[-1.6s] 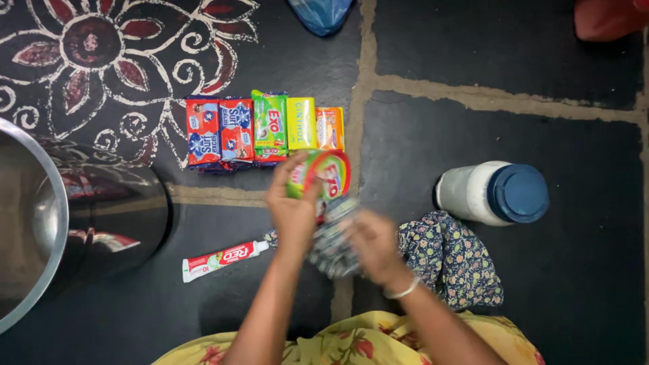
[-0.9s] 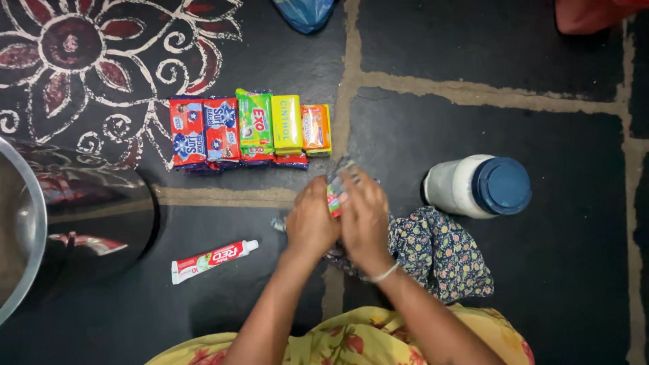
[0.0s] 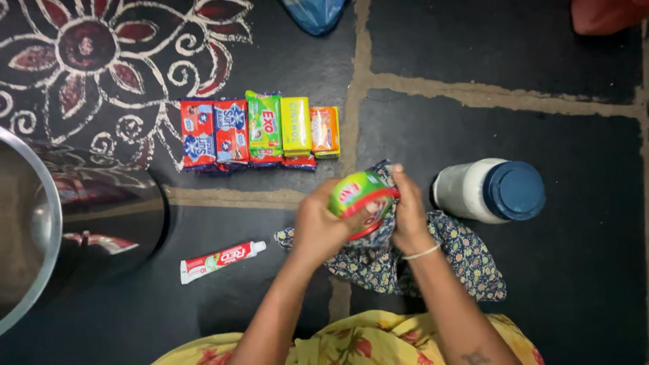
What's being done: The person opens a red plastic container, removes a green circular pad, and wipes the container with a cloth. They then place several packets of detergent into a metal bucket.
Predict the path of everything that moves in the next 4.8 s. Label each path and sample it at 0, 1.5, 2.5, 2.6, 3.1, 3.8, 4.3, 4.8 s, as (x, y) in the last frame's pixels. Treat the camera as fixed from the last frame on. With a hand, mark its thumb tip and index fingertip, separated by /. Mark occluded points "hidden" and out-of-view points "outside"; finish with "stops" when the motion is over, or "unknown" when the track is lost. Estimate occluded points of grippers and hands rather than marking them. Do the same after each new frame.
round red and green Exo tub: (363, 203) (344, 198) (354, 208) (356, 210) (354, 207) (353, 203) (333, 199) (366, 206)
left hand: (371, 211)/(353, 194) (328, 189)/(348, 166) (350, 198)/(371, 189) (351, 203)/(363, 181) (342, 188)/(364, 180) (377, 215)/(344, 174) (330, 179)/(324, 167) (340, 180)/(346, 174)
right hand: (399, 166)/(372, 171) (346, 226)/(362, 200) (376, 199)/(371, 167) (385, 189)/(375, 163) (387, 191)/(380, 178) (388, 179)/(372, 180) (341, 214)/(359, 180) (387, 187)/(376, 187)

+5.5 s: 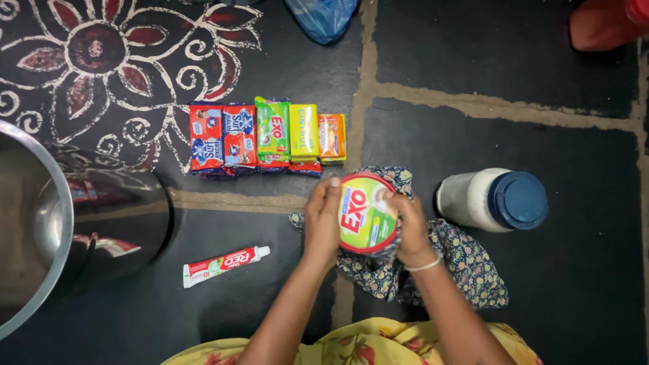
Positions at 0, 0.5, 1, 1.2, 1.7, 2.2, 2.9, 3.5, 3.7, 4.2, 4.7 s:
round red and green Exo tub: (365, 213) (333, 190) (348, 192) (354, 195) (356, 192) (354, 201) (356, 203) (359, 202) (360, 202) (368, 194) (374, 179)
left hand: (334, 181)/(345, 184) (293, 178)/(309, 165) (333, 180)/(330, 167) (317, 177)/(323, 172) (341, 184)/(336, 171) (354, 199)/(340, 172) (354, 214)/(348, 186) (353, 203)/(343, 183) (365, 214)/(353, 185) (369, 195)/(351, 172) (375, 195)/(333, 158)
right hand: (390, 197)/(374, 196) (350, 216)/(356, 198) (343, 212)/(358, 180) (336, 225)/(334, 196) (357, 206)/(368, 199) (405, 181)/(401, 181) (372, 194)/(370, 180) (357, 209)/(356, 185) (378, 183)/(370, 179) (406, 179)/(370, 171) (391, 187)/(398, 175)

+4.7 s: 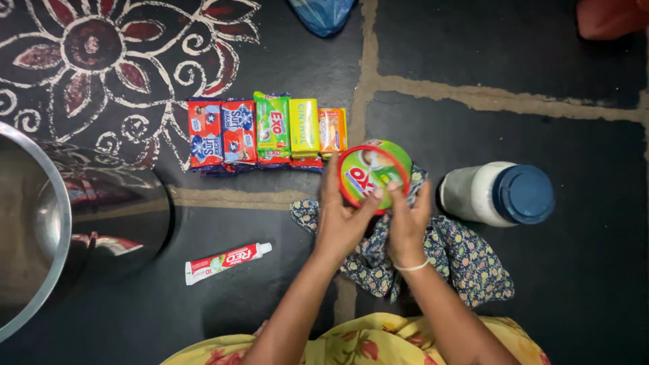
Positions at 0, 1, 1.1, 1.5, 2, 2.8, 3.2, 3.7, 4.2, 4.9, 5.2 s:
round red and green Exo tub: (374, 176) (368, 211) (368, 209) (354, 200) (366, 205) (363, 209) (368, 207) (374, 200) (365, 196) (366, 203) (367, 205)
dark floral cloth: (418, 251) (424, 257) (426, 256) (427, 261) (412, 251) (423, 261) (406, 256) (420, 265) (396, 255) (409, 265) (391, 262)
left hand: (375, 192)/(333, 155) (359, 207)/(358, 169) (360, 207)/(355, 167) (346, 202)/(339, 160) (366, 207)/(353, 168) (358, 203)/(354, 176) (372, 209)/(358, 173) (371, 203)/(355, 161) (356, 182)/(366, 172) (374, 210)/(375, 201) (371, 231)/(373, 183)
right hand: (392, 184)/(399, 171) (398, 189)/(367, 201) (397, 190)/(364, 200) (376, 203)/(345, 207) (419, 188)/(412, 176) (378, 199)/(363, 185) (398, 189)/(380, 181) (369, 210)/(348, 202) (402, 180)/(390, 181) (367, 200)/(357, 177) (383, 177)/(365, 170)

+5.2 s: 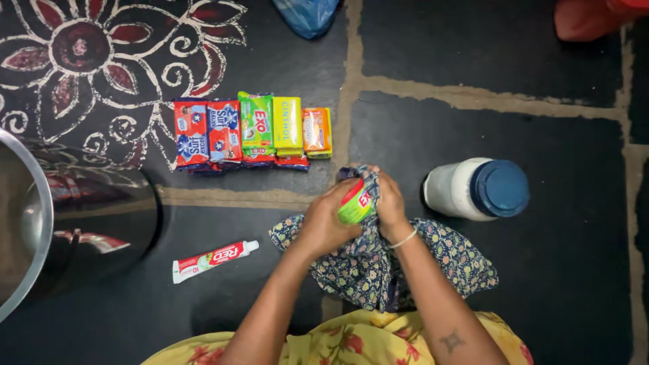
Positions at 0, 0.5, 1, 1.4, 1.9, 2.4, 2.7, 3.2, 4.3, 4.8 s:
round red and green Exo tub: (355, 202) (340, 196) (363, 200) (360, 192) (354, 175) (328, 171) (362, 192) (363, 193) (352, 206) (334, 195)
dark floral cloth: (380, 258) (386, 256) (384, 248) (384, 252) (388, 242) (391, 243) (385, 255) (386, 260) (397, 254) (403, 252)
left hand: (359, 227)/(359, 179) (352, 213)/(354, 188) (365, 222)/(359, 186) (356, 220)/(367, 189) (353, 187)/(334, 157) (289, 167)/(324, 165) (326, 180)/(352, 188) (341, 179)/(334, 166) (334, 180)/(341, 172) (305, 178)/(316, 173)
right hand: (372, 174)/(354, 168) (370, 177)/(370, 185) (383, 161)/(381, 179) (387, 165)/(390, 189) (433, 153)/(402, 158) (404, 154)/(403, 156) (409, 173)/(369, 166) (400, 167)/(377, 167) (386, 184)/(366, 197) (327, 223)/(319, 206)

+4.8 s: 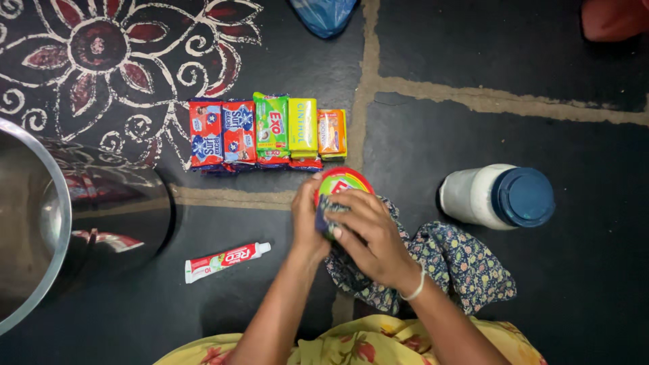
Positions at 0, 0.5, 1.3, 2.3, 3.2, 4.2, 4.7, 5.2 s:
round red and green Exo tub: (343, 198) (341, 200) (323, 187) (376, 194) (380, 207) stops
dark floral cloth: (416, 262) (415, 259) (391, 284) (378, 299) (391, 311) (350, 346) stops
steel bucket: (66, 225) (66, 225) (66, 225) (66, 225) (66, 225) (66, 225) (66, 225) (95, 212)
red and white toothpaste tube: (226, 261) (226, 261) (226, 261) (226, 261) (226, 261) (226, 261) (226, 261) (215, 295)
left hand: (313, 181)/(325, 176) (316, 182)/(324, 170) (280, 172)/(297, 153) (294, 210)/(293, 188) (267, 241)/(246, 208) (184, 238)/(143, 196) outside outside
right hand: (336, 230)/(328, 212) (351, 206)/(360, 181) (326, 274)/(323, 241) (400, 173)/(402, 171) (340, 293)/(334, 283) (259, 287)/(267, 274) (107, 250)/(121, 215) (279, 271)/(267, 258)

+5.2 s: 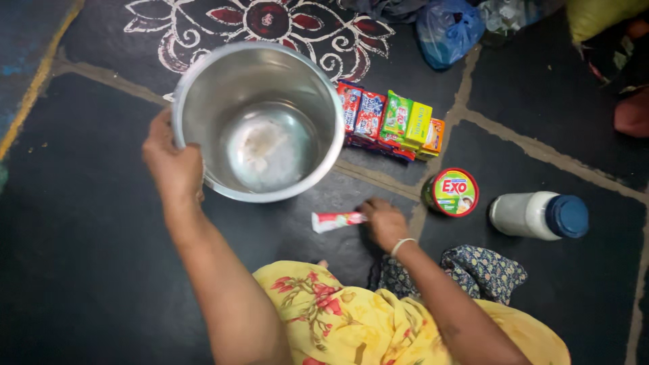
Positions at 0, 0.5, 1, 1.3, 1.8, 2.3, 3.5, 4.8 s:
steel bucket: (259, 123) (279, 142) (273, 148) (278, 151) (331, 130) (348, 125) (364, 161) (372, 157)
red and white toothpaste tube: (343, 219) (414, 213) stops
red and blue Surf Excel packet: (348, 106) (348, 106) (349, 102) (368, 112) (416, 151) (427, 178) (436, 162) (363, 152)
red and blue Surf Excel packet: (369, 116) (369, 116) (369, 113) (393, 125) (443, 151) (448, 150) hidden hidden
green Exo bar packet: (396, 116) (396, 116) (395, 118) (420, 126) (474, 138) (478, 135) (478, 135) hidden
yellow Cinthol soap packet: (419, 124) (419, 124) (418, 127) (444, 132) (503, 137) (517, 134) stops
orange soap packet: (433, 136) (433, 136) (435, 139) (460, 142) (520, 142) (536, 150) stops
left hand: (193, 141)/(180, 107) (226, 125)/(198, 98) (228, 125)/(196, 95) (217, 128)/(200, 101) (272, 133)/(256, 98) (317, 124)/(283, 84) (303, 161)/(299, 119) (309, 159)/(300, 139)
right hand: (370, 222)/(362, 210) (367, 157)/(372, 138) (320, 102)/(322, 98) (343, 130)/(343, 120) (402, 180)/(390, 160) (416, 203)/(445, 176) (432, 190)/(423, 146) (438, 118)/(443, 107)

